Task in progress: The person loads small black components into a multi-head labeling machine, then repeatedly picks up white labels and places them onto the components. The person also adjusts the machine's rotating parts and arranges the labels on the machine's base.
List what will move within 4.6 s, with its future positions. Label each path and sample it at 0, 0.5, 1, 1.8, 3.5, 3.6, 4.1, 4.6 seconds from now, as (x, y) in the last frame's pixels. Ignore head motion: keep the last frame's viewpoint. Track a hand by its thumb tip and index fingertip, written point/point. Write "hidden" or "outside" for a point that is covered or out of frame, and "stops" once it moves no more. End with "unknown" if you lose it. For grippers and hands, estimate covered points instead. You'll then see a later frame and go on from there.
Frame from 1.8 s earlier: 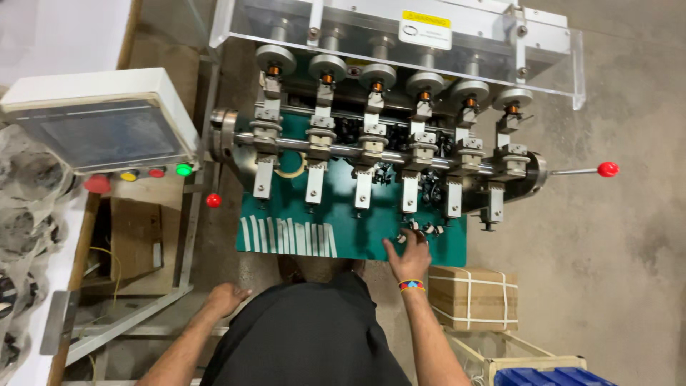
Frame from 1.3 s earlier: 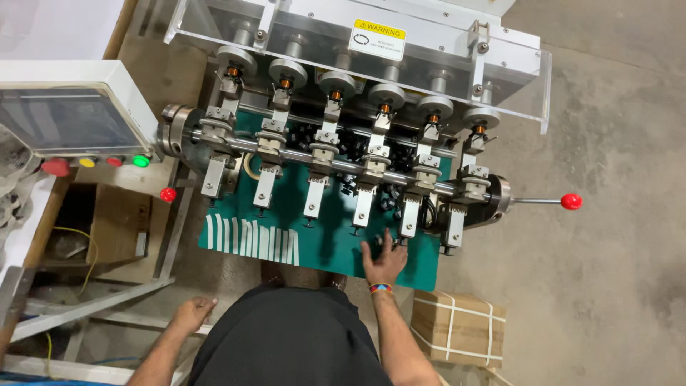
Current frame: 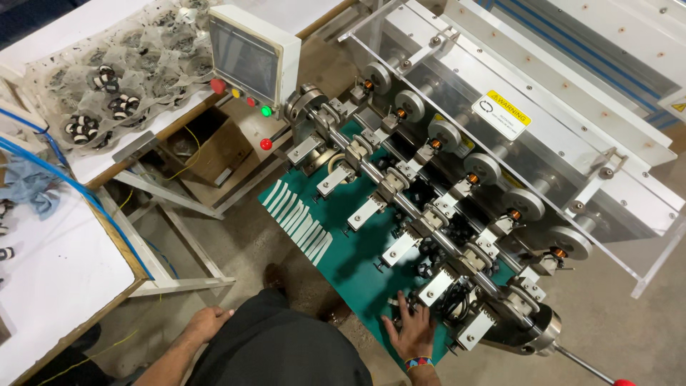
bunch of black coils wrapped in white tape: (402, 308) (402, 303) (400, 304) (279, 277) hidden hidden hidden hidden
left hand: (241, 306)/(232, 315) (243, 306)/(232, 313) (240, 312)/(232, 317) (198, 328)/(195, 338) (246, 320)/(242, 310) (262, 329)/(257, 316) outside outside
right hand: (386, 318)/(401, 292) (383, 310)/(395, 289) (386, 309)/(395, 291) (266, 284)/(275, 272) unknown

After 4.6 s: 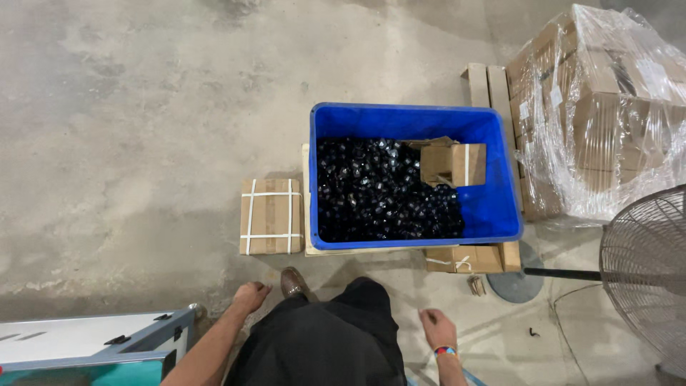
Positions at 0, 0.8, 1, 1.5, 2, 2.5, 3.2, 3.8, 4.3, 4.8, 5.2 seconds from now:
handful of black plastic components: hidden hidden hidden hidden hidden hidden (375, 153) (376, 159) (413, 160) (455, 162) (452, 160)
left hand: (277, 282)/(269, 288) (297, 248)/(298, 266) (320, 220)/(324, 235) (394, 181)/(385, 186) (374, 135)/(349, 129) (374, 139)/(352, 132) (376, 141)/(357, 139) (382, 144)/(360, 144) (423, 145)/(402, 139) (453, 145)/(443, 145) (415, 161)/(407, 154)
right hand: (420, 307)/(424, 309) (446, 152)/(455, 141) (456, 146)/(457, 143) (469, 170)/(475, 169) (413, 134)/(410, 139) (377, 125)/(396, 130) (377, 131)/(377, 142) (381, 135)/(374, 145) (425, 145)/(417, 148) (461, 144)/(462, 141) (433, 164)/(432, 162)

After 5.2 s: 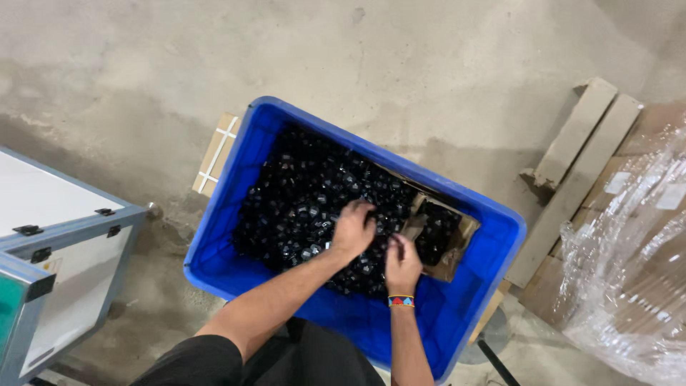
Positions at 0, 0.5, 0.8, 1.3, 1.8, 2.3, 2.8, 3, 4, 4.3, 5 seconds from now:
handful of black plastic components: hidden hidden (331, 215) (336, 231) (446, 252) hidden hidden hidden hidden hidden hidden
handful of black plastic components: hidden hidden hidden hidden hidden hidden hidden hidden (338, 272) (377, 267) hidden
left hand: (374, 219)/(373, 203) (330, 211)/(318, 192) (334, 210)/(327, 192) (342, 221)/(336, 211) (453, 231)/(450, 221) (294, 210)/(279, 188) (338, 254)/(318, 227) (331, 251)/(311, 219) (346, 253)/(332, 247) (389, 248)/(375, 237) (415, 215)/(404, 206)
right hand: (393, 236)/(400, 227) (333, 202)/(361, 197) (335, 201)/(348, 204) (350, 216)/(344, 216) (463, 243)/(460, 234) (372, 256)/(377, 256) (341, 245)/(364, 244) (340, 244)/(364, 241) (347, 246)/(343, 242) (391, 248)/(382, 240) (432, 265)/(423, 275)

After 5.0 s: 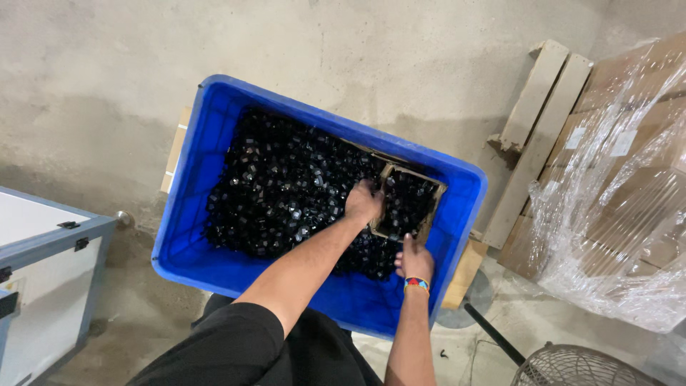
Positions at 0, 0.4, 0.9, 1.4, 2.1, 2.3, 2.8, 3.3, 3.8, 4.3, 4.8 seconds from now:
small open cardboard box: (407, 205) (406, 204) (355, 235) (264, 247) outside outside outside outside outside outside outside
left hand: (386, 185)/(375, 178) (396, 170)/(386, 167) (329, 212)/(328, 196) (202, 280)/(200, 258) outside outside outside outside outside outside outside
right hand: (409, 232)/(402, 244) (411, 223)/(397, 221) (387, 249)/(379, 252) (316, 213)/(322, 213) (24, 323)/(63, 318) outside outside outside outside outside outside

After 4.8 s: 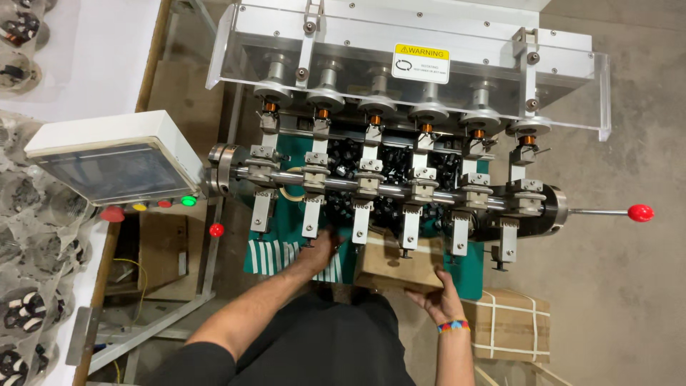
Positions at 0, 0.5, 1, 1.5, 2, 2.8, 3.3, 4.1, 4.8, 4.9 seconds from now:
small open cardboard box: (400, 263) (393, 265) (397, 298) (404, 318) outside hidden hidden hidden hidden hidden
long metal lever with red knob: (611, 212) (611, 212) (611, 212) (611, 212) (611, 212) (611, 212) (611, 212) (593, 214) (600, 214) (600, 214)
left hand: (341, 242)/(339, 234) (344, 240)/(349, 219) (365, 250)/(375, 258) (382, 298)/(385, 270) (406, 293)/(429, 288) (382, 264)/(367, 252) (361, 241)/(349, 233) (220, 203)/(228, 215) (182, 201)/(213, 203) (184, 210)/(222, 204)
right hand: (438, 264)/(430, 258) (436, 274)/(423, 269) (429, 332)/(443, 285) (433, 333)/(436, 322) outside (399, 276)/(419, 248) (410, 246)/(419, 228) (601, 197)/(605, 211) (532, 187)/(528, 191) (530, 195)/(527, 199)

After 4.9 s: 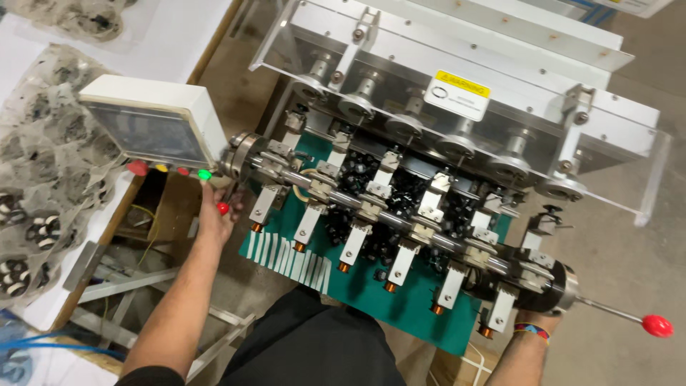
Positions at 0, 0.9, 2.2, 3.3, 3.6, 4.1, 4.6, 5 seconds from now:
roll of cream tape: (308, 187) (308, 187) hidden (328, 291) (366, 324) (375, 359) (380, 356) (383, 343)
left hand: (201, 181)/(237, 185) (339, 268)/(338, 264) (285, 295)/(286, 291) (319, 279)/(326, 270) (358, 321)/(368, 308) (376, 356)/(375, 344) (400, 301)/(398, 299) (400, 294)/(405, 289)
right hand: (548, 266)/(544, 268) (360, 273)/(362, 260) (305, 217)/(313, 200) (331, 286)/(322, 284) (358, 333)/(361, 316) (369, 367)/(369, 364) (392, 337)/(377, 343) (391, 322)/(379, 334)

